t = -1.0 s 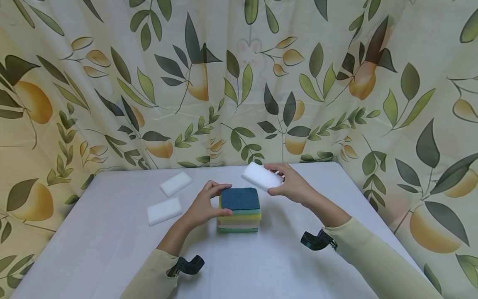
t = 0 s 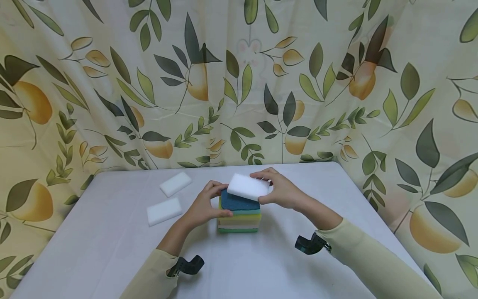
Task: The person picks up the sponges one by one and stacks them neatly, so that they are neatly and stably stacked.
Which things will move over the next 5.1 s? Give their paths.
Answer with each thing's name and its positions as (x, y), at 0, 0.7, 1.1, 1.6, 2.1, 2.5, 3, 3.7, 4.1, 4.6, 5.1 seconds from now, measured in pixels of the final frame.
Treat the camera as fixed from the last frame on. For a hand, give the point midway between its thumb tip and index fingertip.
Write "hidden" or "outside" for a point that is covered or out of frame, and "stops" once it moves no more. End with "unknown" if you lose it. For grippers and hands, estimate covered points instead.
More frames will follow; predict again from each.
white sponge: (248, 188) (242, 193) stops
right hand: (263, 188) (258, 193) (256, 193) (254, 194) (254, 195) (254, 195) (257, 193) (259, 193) stops

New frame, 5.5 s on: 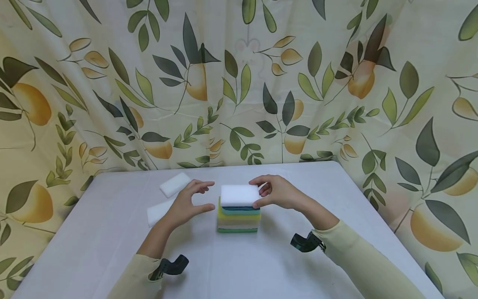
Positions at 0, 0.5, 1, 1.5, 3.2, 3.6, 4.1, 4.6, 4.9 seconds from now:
white sponge: (158, 213) (158, 213) (158, 213) (158, 213) (166, 210) (171, 206) (176, 198) (186, 191) (192, 189)
left hand: (223, 194) (188, 198) (163, 206) (166, 210) (170, 211) (174, 208) (180, 201) (190, 193) (195, 191)

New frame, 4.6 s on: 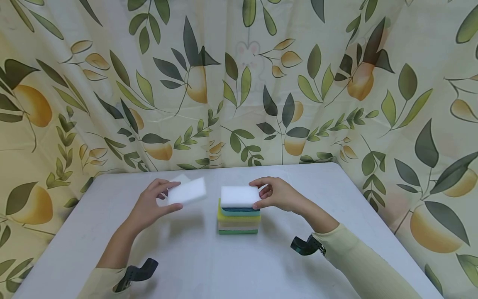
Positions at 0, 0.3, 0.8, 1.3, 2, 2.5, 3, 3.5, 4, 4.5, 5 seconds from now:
white sponge: (187, 192) (192, 189) (202, 187) (212, 185) (229, 185) (238, 188) (240, 190) stops
left hand: (190, 195) (195, 192) (204, 189) (215, 188) (231, 187) (240, 189) (242, 190) stops

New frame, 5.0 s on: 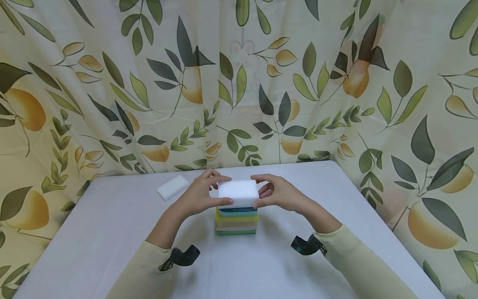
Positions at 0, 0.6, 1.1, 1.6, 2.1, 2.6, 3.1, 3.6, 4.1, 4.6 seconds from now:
left hand: (241, 190) (241, 191) (237, 188) (207, 179) (180, 182) (172, 188) (176, 190) (176, 190) (176, 190) (180, 191)

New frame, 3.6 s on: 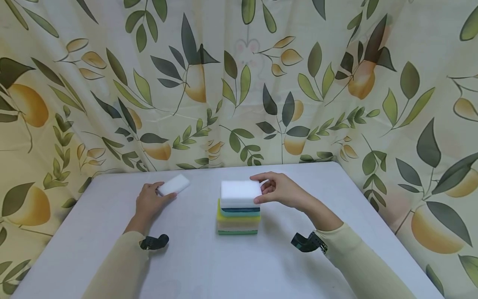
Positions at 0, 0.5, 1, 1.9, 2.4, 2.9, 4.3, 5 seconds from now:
white sponge: (174, 186) (173, 186) (178, 188) (190, 181) (197, 177) (200, 174) (233, 179) (240, 183)
left hand: (178, 189) (177, 189) (182, 190) (193, 184) (199, 181) (203, 177) (232, 180) (240, 183)

